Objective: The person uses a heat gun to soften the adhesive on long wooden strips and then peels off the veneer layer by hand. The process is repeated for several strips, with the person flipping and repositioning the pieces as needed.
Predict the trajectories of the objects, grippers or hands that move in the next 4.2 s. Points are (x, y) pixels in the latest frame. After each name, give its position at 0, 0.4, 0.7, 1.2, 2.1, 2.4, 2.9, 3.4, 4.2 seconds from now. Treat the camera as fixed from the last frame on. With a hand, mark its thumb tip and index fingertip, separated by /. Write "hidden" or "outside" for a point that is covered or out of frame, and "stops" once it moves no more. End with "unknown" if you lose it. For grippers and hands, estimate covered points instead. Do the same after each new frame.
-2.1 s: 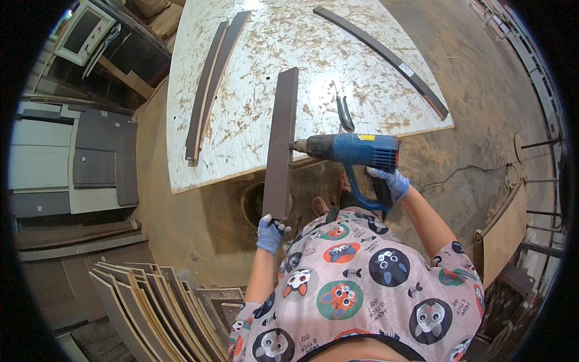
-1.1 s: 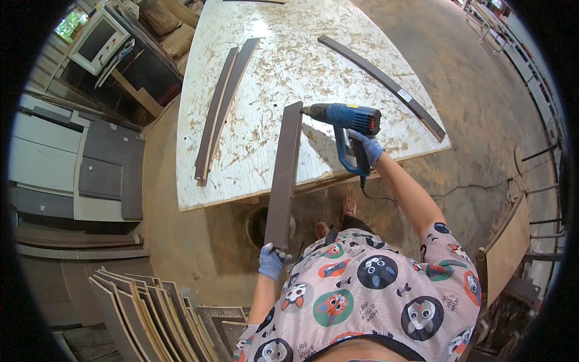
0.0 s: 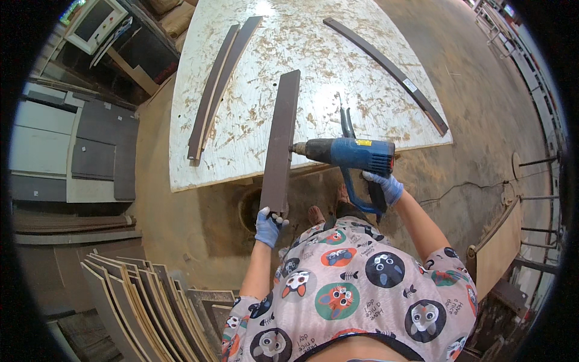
blue heat gun: (351, 153) (354, 175) (352, 183) (352, 183) (351, 189) (350, 170) (350, 179) (350, 170) (351, 187)
right hand: (364, 173)/(363, 169) (369, 197)/(366, 189) (369, 205)/(363, 196) (369, 207)/(363, 198) (370, 208)/(364, 197) (367, 193)/(363, 185) (368, 201)/(361, 193) (366, 193)/(361, 186) (370, 209)/(364, 201)

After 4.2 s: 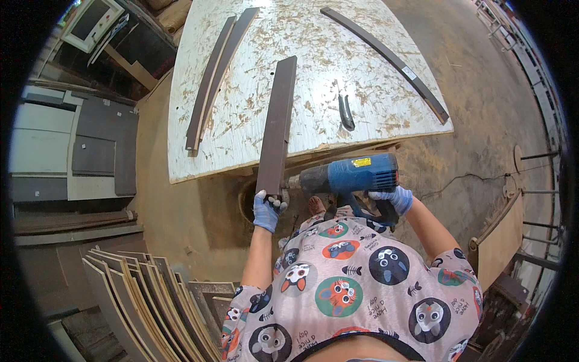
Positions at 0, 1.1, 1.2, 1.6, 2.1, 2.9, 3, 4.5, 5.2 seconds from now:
blue heat gun: (350, 175) (356, 179) (361, 178) (368, 177) (392, 129) (401, 79) (391, 66) stops
wide brown board: (277, 123) (278, 124) (277, 124) (278, 124) (274, 119) (275, 25) (277, 21) outside outside
left hand: (263, 190)/(268, 195) (263, 190)/(268, 196) (263, 190)/(268, 196) (261, 190)/(268, 194) (256, 182)/(253, 173) (239, 18)/(228, 20) (241, 12)/(231, 14) outside outside
right hand: (370, 197)/(364, 189) (367, 209)/(362, 194) (368, 210)/(364, 193) (376, 208)/(374, 195) (406, 152)/(395, 161) (376, 64)/(372, 60) (367, 55)/(362, 50) outside outside

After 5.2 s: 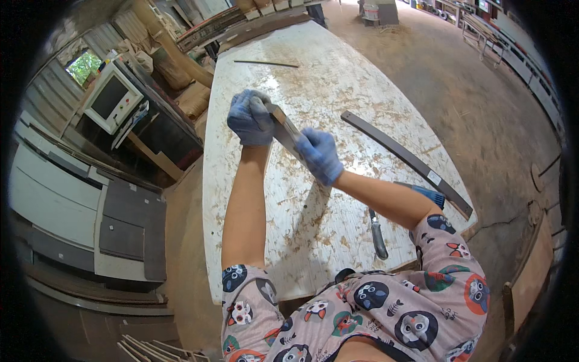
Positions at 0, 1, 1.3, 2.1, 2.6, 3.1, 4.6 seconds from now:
wide brown board: (289, 136) (311, 138) (312, 134) (316, 132) (285, 128) (290, 132) (281, 233)
thin veneer edge strip: (293, 131) (315, 123) (332, 152) (331, 152) (327, 178) (318, 171) (356, 258)
left hand: (257, 96)/(266, 104) (308, 84)/(292, 83) (314, 77)/(296, 74) (318, 74)/(303, 72) (245, 82)/(244, 86) (260, 90)/(255, 95) (254, 171)/(232, 166)
right hand: (295, 133)/(299, 149) (315, 123)/(314, 134) (343, 171)/(345, 179) (323, 130)/(322, 139) (330, 204)/(332, 204) (316, 167)/(314, 175) (380, 258)/(378, 250)

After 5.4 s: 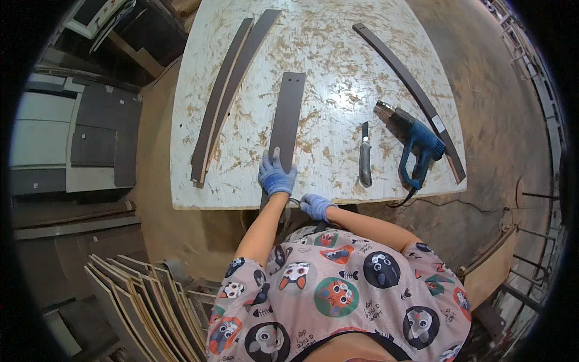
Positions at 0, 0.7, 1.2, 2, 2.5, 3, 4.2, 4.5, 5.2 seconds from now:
blue heat gun: (418, 135) (418, 135) (418, 135) (418, 135) (418, 135) (418, 135) (418, 135) (420, 136) (333, 239)
wide brown board: (284, 131) (273, 128) (255, 137) stops
long narrow brown wooden strip: (419, 94) (419, 94) (419, 94) (419, 94) (419, 94) (423, 103) (314, 136) (312, 136) (314, 142)
thin veneer edge strip: (297, 201) (328, 223) (354, 240) (254, 228) hidden hidden hidden hidden hidden
left hand: (293, 167)/(276, 148) (283, 158)/(269, 142) (321, 204)/(317, 191) (251, 237)/(252, 233) (254, 230)/(253, 226) (302, 219)/(303, 215) (301, 229)/(288, 208) (298, 227)/(286, 210) (311, 210)/(336, 208)
right hand: (300, 205)/(303, 205) (351, 258)/(348, 253) (366, 236)/(359, 229) (337, 254)/(341, 242) (349, 255)/(354, 246) (447, 180)/(460, 172) (420, 172)/(434, 167) (413, 155)/(414, 154) (345, 255)/(349, 236)

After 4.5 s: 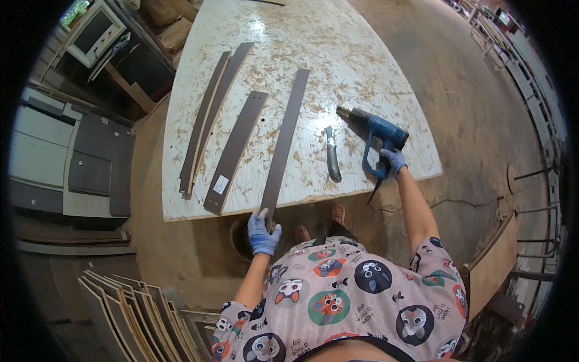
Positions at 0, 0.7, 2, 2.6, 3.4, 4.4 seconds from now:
blue heat gun: (380, 128) (300, 219) (324, 235) (321, 234) (320, 227) (322, 210)
long narrow brown wooden strip: (284, 145) (283, 147) (284, 159) (281, 156) (279, 159) (277, 171)
left hand: (278, 226)/(264, 210) (280, 200)/(306, 200) (262, 233)/(263, 230) (256, 231)/(263, 230) (251, 238)/(258, 237) (244, 258)/(250, 258)
right hand: (381, 150)/(383, 149) (322, 244)/(323, 227) (338, 249)/(337, 231) (335, 250)/(335, 229) (332, 239)/(328, 224) (334, 227)/(331, 209)

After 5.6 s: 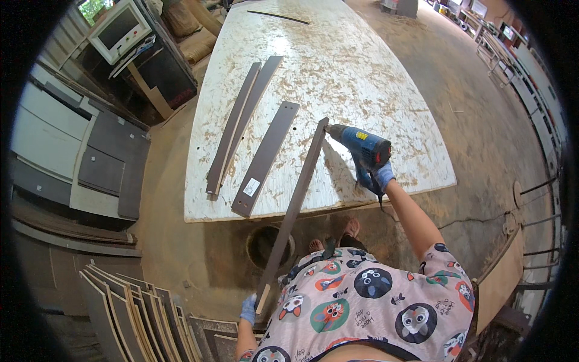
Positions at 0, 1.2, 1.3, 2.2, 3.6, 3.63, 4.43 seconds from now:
blue heat gun: (360, 143) (357, 192) (356, 198) (355, 221) stops
long narrow brown wooden strip: (295, 208) (311, 162) (311, 160) (311, 159) (310, 158) (311, 158) (308, 167)
left hand: (254, 294)/(257, 296) (280, 235)/(285, 237) (282, 233)/(287, 235) (280, 227)/(286, 229) (277, 225)/(283, 228) (278, 226)/(283, 228) (272, 240)/(277, 240)
right hand: (359, 161)/(364, 147) (361, 214)/(363, 197) (362, 220)/(362, 202) (362, 245)/(360, 225) stops

